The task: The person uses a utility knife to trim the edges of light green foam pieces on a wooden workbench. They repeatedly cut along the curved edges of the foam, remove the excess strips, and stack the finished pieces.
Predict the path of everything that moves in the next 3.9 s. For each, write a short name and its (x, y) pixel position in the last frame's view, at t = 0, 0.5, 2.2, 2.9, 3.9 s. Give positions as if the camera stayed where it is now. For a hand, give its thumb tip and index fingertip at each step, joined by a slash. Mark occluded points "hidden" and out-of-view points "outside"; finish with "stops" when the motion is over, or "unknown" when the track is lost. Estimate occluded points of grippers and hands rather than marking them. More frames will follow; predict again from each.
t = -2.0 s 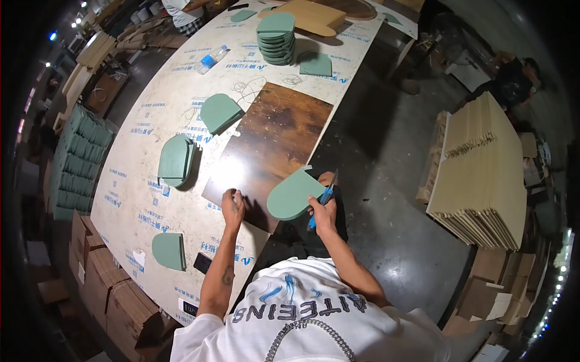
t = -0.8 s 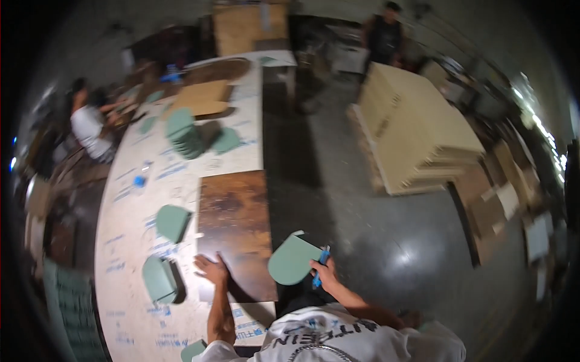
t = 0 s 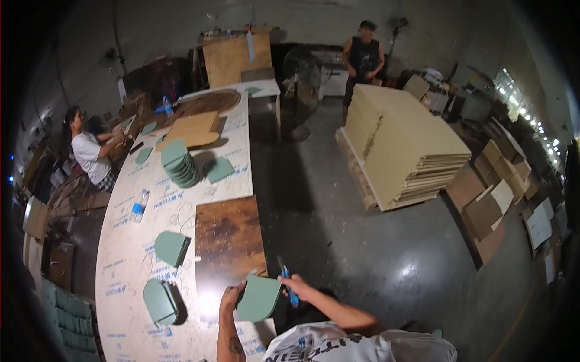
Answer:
light green arch-shaped piece: (258, 298) (253, 297) (252, 287) stops
left hand: (244, 283)/(247, 291) (235, 283)/(239, 289) (254, 270)/(241, 263) stops
right hand: (277, 278)/(281, 285) (274, 281)/(277, 285) (287, 285)/(290, 282) (292, 291)/(297, 289) (271, 291)/(271, 285)

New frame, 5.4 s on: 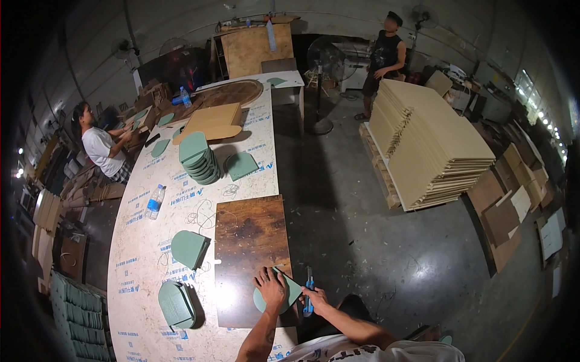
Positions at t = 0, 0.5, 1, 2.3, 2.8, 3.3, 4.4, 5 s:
blue utility knife: (309, 290) (309, 287) (322, 268) (313, 298) (326, 302) (302, 250) (290, 261) (306, 257)
light green arch-shaped piece: (277, 292) (279, 291) (267, 271) (276, 286) (276, 288) (285, 279) (268, 253) (270, 255)
left hand: (280, 275)/(268, 268) (281, 274)/(269, 266) (275, 288)/(271, 269) (277, 280)/(262, 272) (276, 280)/(261, 273) (270, 282)/(264, 277) (251, 247)/(245, 237) (248, 247)/(244, 237)
right hand: (301, 288)/(303, 291) (303, 287)/(305, 289) (315, 262)/(313, 265) (316, 306)/(321, 302) (316, 303)/(319, 299) (294, 259)/(297, 251) (300, 267)/(294, 257) (311, 262)/(304, 253)

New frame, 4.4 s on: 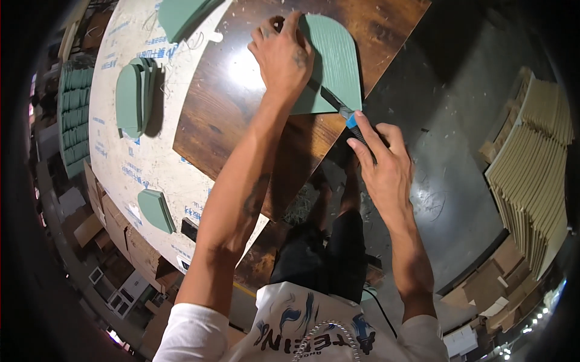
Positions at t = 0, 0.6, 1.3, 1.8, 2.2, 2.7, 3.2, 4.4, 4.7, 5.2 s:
blue utility knife: (349, 117) (381, 136) (405, 71) (375, 81) (376, 74) (362, 41) (380, 55) (349, 25) (368, 44) (342, 19)
light green arch-shaped piece: (322, 67) (323, 71) (322, 77) (318, 75) (317, 76) (317, 75) (308, 73) (302, 54) (293, 48) (291, 46)
left hand: (299, 37)/(299, 14) (292, 34)/(296, 12) (303, 39)/(294, 16) (301, 41)/(275, 37) (298, 45)/(275, 40) (302, 46)/(277, 39) (281, 51)/(266, 42) (281, 37)/(272, 29) (269, 35)/(242, 27) (272, 40)/(243, 30)
right hand: (356, 144)/(363, 117) (379, 153)/(387, 131) (398, 90)/(403, 70) (377, 103)/(379, 75) (382, 89)/(379, 64) (374, 53)/(363, 33) (392, 73)/(379, 44) (366, 39)/(349, 17) (382, 58)/(368, 37) (357, 29)/(340, 12)

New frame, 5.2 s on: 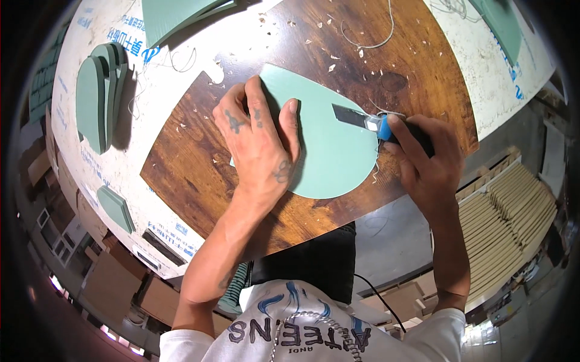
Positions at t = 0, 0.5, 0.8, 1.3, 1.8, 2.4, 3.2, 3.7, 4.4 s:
blue utility knife: (384, 127) (390, 130) (327, 69) (280, 33) (439, 222) (378, 208) (433, 235) (446, 259) hidden
light green arch-shaped piece: (311, 134) (307, 130) (309, 126) (320, 138) (319, 137) (371, 158) (420, 197) (458, 226) hidden
tangle of thin trimmed strips: (450, 9) (450, 9) (450, 9) (450, 9) (450, 9) outside outside (487, 233) hidden
left hand: (290, 104)/(259, 76) (260, 111)/(244, 101) (261, 111)/(246, 101) (277, 104)/(268, 96) (321, 104)/(325, 68) (377, 38)/outside (443, 20)/outside (474, 225)/(476, 203) outside
right hand: (391, 147)/(390, 122) (402, 145)/(394, 119) (352, 81)/(328, 55) (303, 43)/(282, 22) (456, 201)/(443, 201) (372, 191)/(374, 195) (428, 222)/(425, 223) (454, 250)/(448, 247) (422, 289)/(420, 286)

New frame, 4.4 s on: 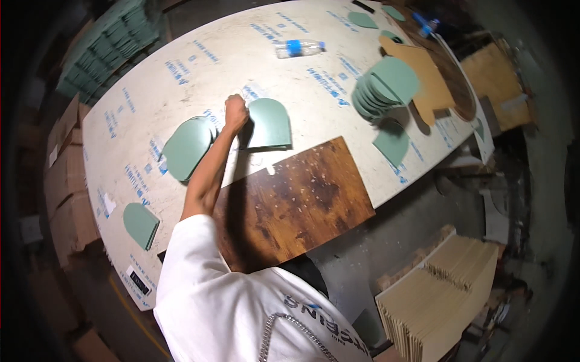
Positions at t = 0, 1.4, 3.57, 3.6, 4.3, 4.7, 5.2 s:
blue utility knife: hidden (341, 263) (330, 213) (330, 211) (336, 211) (333, 194) (338, 191)
light green arch-shaped piece: hidden (305, 215) (305, 215) (306, 216) (302, 204) (304, 200) (302, 196)
left hand: (247, 104)/(246, 101) (292, 199)/(286, 187) (300, 195)/(293, 189) (300, 196)/(294, 189) (302, 188)/(296, 180) (305, 188)/(304, 175) (288, 193)/(275, 182)
right hand: (372, 321)/(371, 321) (345, 259)/(338, 252) (332, 221)/(334, 212) (332, 217)/(334, 209) (339, 219)/(340, 209) (339, 201)/(337, 191) (343, 196)/(339, 185)

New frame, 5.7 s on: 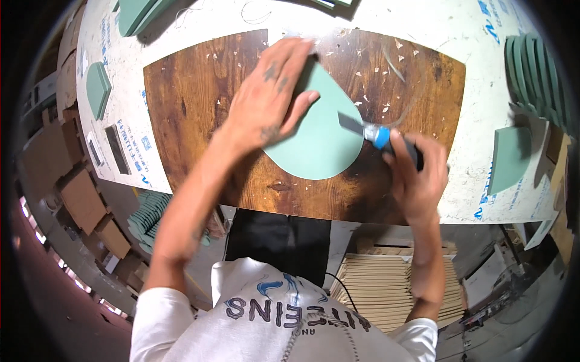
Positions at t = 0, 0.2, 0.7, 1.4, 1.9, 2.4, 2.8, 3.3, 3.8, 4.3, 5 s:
blue utility knife: (381, 138) (388, 149) (345, 66) (362, 218) (394, 217) outside (325, 192) (292, 216) (276, 234) (238, 226) (245, 209)
light green arch-shaped piece: (313, 122) (316, 115) (301, 106) (333, 159) (300, 196) outside outside stops
light green arch-shaped piece: (136, 14) (136, 14) (136, 14) (136, 14) (136, 14) outside outside (203, 164) (199, 210) (201, 201) (203, 196)
left hand: (315, 91)/(309, 45) (298, 90)/(275, 61) (300, 96)/(281, 65) (324, 127)/(330, 90) (280, 141)/(282, 127) outside outside (212, 130)/(222, 120) (239, 167)/(240, 139) (254, 174)/(258, 150) (254, 168)/(259, 142)
right hand: (388, 153)/(392, 131) (391, 165)/(399, 143) (358, 85)/(354, 58) (354, 205)/(353, 203) (368, 193)/(384, 192) outside (301, 167)/(315, 157) (281, 200)/(298, 176) (271, 228)/(280, 221) (225, 229)/(235, 230) (241, 201)/(249, 199)

